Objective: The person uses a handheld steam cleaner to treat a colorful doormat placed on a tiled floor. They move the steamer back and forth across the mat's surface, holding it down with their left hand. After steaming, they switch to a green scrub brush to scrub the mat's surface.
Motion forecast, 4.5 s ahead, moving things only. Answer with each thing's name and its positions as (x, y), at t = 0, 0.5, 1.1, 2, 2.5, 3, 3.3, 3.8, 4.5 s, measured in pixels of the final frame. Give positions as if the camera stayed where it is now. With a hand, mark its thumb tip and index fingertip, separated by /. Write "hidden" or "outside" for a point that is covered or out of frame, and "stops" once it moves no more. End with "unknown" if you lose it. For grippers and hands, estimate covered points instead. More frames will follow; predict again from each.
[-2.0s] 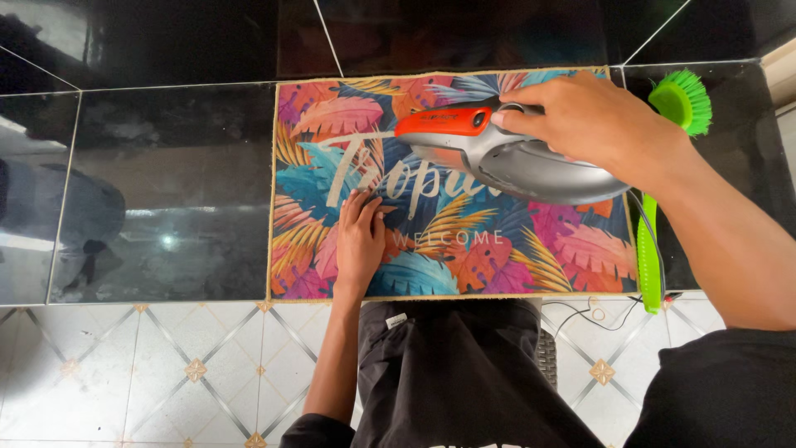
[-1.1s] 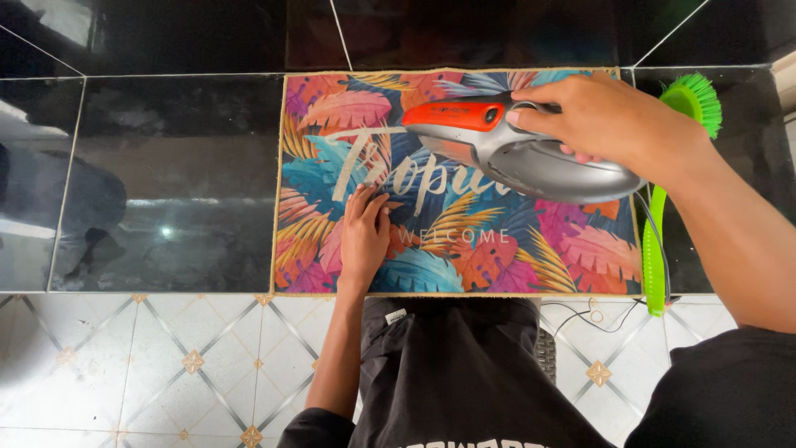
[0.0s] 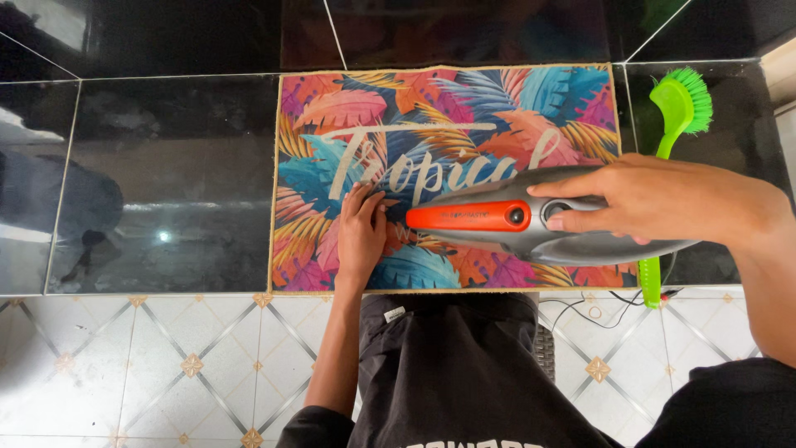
gray and orange handheld cleaner: (550, 221) (567, 254) (566, 220) (556, 134) (571, 156) (578, 186) (581, 203) (607, 260) (598, 195)
left hand: (379, 205)/(380, 194) (379, 206)/(379, 195) (378, 205)/(379, 194) (378, 204)/(378, 194) (377, 205)/(377, 193) (377, 206)/(377, 193) (376, 207)/(377, 193) (377, 208)/(379, 195) (397, 206)/(397, 190)
right hand: (557, 229)/(542, 197) (572, 256)/(551, 229) (572, 202)/(566, 181) (550, 100)/(554, 88) (572, 137)/(570, 115) (579, 179)/(571, 148) (586, 202)/(571, 168) (612, 255)/(589, 228) (591, 175)/(595, 155)

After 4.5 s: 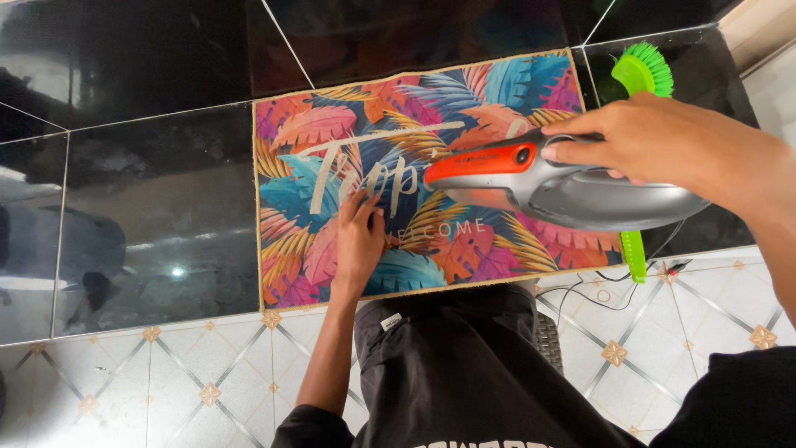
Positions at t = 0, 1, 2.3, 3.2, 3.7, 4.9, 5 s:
gray and orange handheld cleaner: (560, 178) (522, 126) (570, 224) (593, 204) (574, 150) (566, 153) (572, 167)
left hand: (377, 211)/(376, 196) (421, 208)/(410, 178) (414, 203)/(408, 179) stops
right hand: (549, 159)/(554, 139) (509, 97)/(511, 87) (567, 229)/(558, 201) (591, 187)/(590, 168) (566, 116)/(570, 108) (558, 137)/(560, 116) (564, 156)/(565, 128)

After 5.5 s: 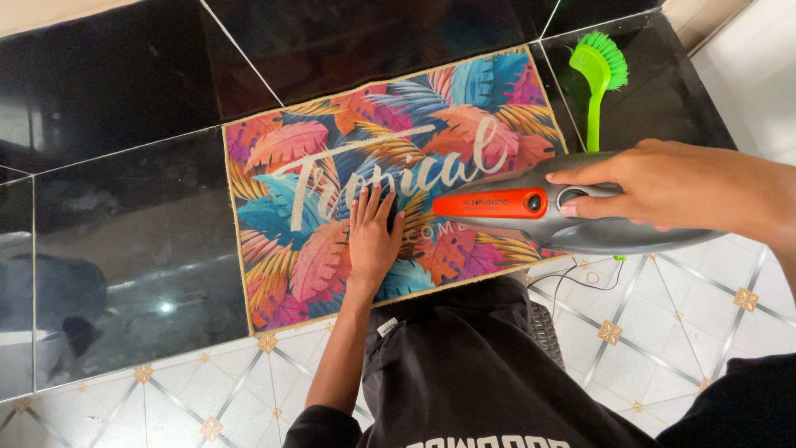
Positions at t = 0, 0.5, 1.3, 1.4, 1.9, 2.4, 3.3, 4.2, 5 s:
gray and orange handheld cleaner: (570, 208) (588, 246) (589, 172) (582, 156) (523, 109) (492, 97) (573, 93) (594, 92) (564, 144)
left hand: (400, 213)/(391, 192) (402, 209)/(393, 188) (409, 200)/(396, 177) (409, 200)/(396, 177) (409, 199)/(395, 176) (418, 204)/(409, 176) (435, 185)/(423, 152) (434, 183)/(423, 154) (424, 177)/(423, 156)
right hand: (568, 213)/(546, 181) (593, 255)/(572, 225) (578, 150)/(580, 129) (574, 125)/(575, 109) (497, 71)/(508, 68) (463, 58)/(474, 56) (550, 44)/(560, 48) (578, 51)/(580, 51) (550, 129)/(550, 102)

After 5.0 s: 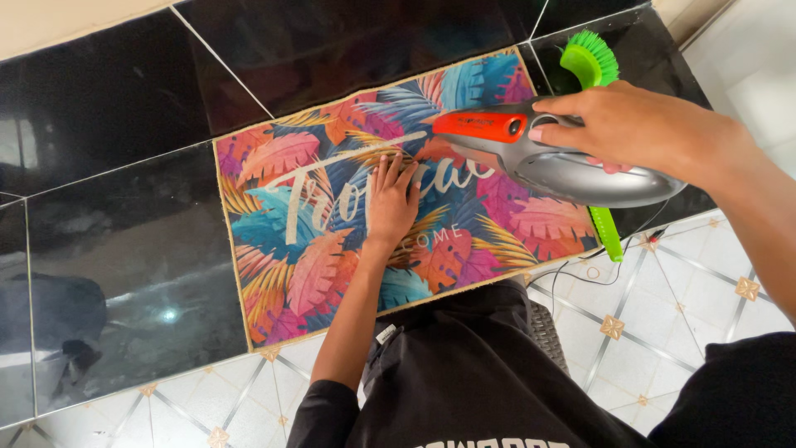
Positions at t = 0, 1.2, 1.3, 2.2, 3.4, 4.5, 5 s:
gray and orange handheld cleaner: (551, 151) (571, 221) (572, 226) (594, 257) (614, 113) (646, 141) (665, 191)
right hand: (535, 136)/(536, 109) (567, 229)/(553, 193) (582, 236)/(568, 202) (592, 254)/(581, 227) (606, 69)/(626, 63) (631, 97)/(643, 92) (652, 165)/(664, 145)

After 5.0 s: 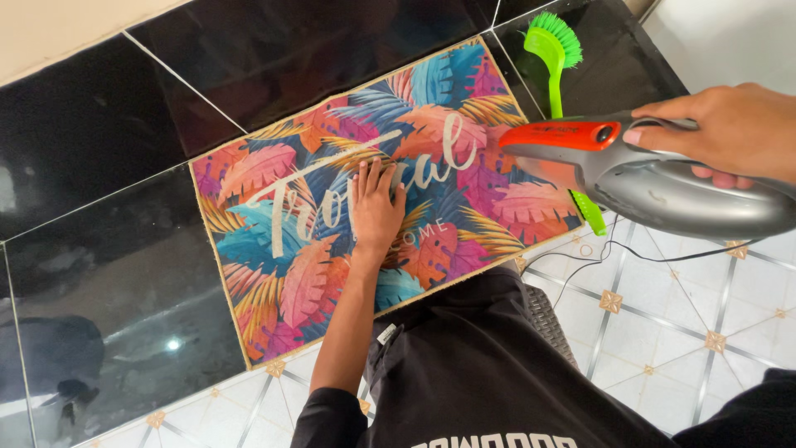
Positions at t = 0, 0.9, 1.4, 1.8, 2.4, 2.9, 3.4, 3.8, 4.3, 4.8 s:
gray and orange handheld cleaner: (644, 168) (629, 233) (564, 226) (565, 243) (621, 235) (580, 159) (596, 160) (632, 195) (657, 233) (673, 213)
left hand: (400, 185)/(391, 166) (400, 186)/(392, 167) (400, 186)/(392, 166) (400, 186)/(391, 167) (400, 186)/(391, 167) (400, 185)/(392, 165) (397, 185)/(391, 165) (412, 189)/(395, 166) (442, 205)/(433, 176) (441, 204)/(433, 175)
right hand: (628, 144)/(638, 123) (628, 239)/(623, 202) (566, 230)/(557, 197) (557, 251)/(542, 213) (623, 224)/(624, 199) (577, 128)/(585, 113) (590, 131)/(594, 118) (618, 180)/(634, 156) (657, 237)/(654, 206) (679, 187)/(685, 166)

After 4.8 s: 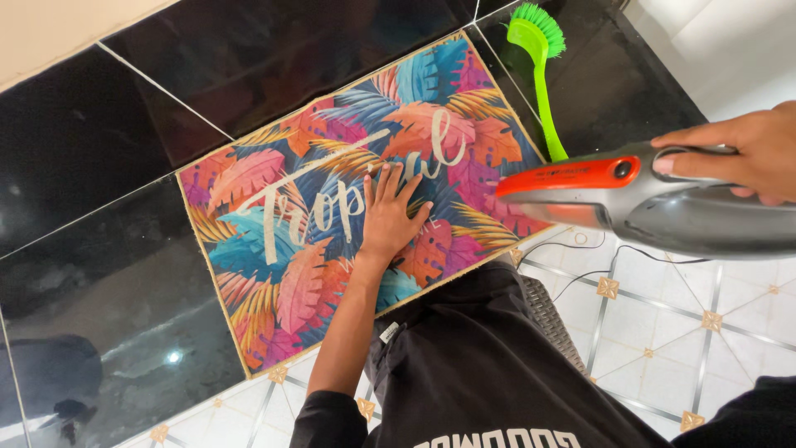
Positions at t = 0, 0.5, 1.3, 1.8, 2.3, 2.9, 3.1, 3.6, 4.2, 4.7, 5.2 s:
gray and orange handheld cleaner: (659, 198) (660, 165) (673, 228) (685, 212) (690, 218) (687, 243) (690, 244) (703, 218) (714, 247) (624, 207) (537, 158)
left hand: (429, 204)/(419, 176) (429, 205)/(418, 176) (426, 204)/(416, 175) (459, 226)/(456, 193) (457, 226)/(456, 193) (456, 230)/(456, 198) (456, 232)/(457, 199) (457, 232)/(457, 200) (456, 231)/(455, 201) (447, 228)/(447, 205) (446, 227)/(445, 206)
right hand: (662, 172)/(667, 150) (649, 141)/(667, 118) (688, 230)/(683, 196) (687, 194)/(694, 169) (695, 221)/(696, 184) (700, 251)/(685, 218) (697, 243)/(688, 213) (703, 215)/(706, 184) (717, 242)/(708, 209) (636, 196)/(632, 164) (535, 145)/(520, 113)

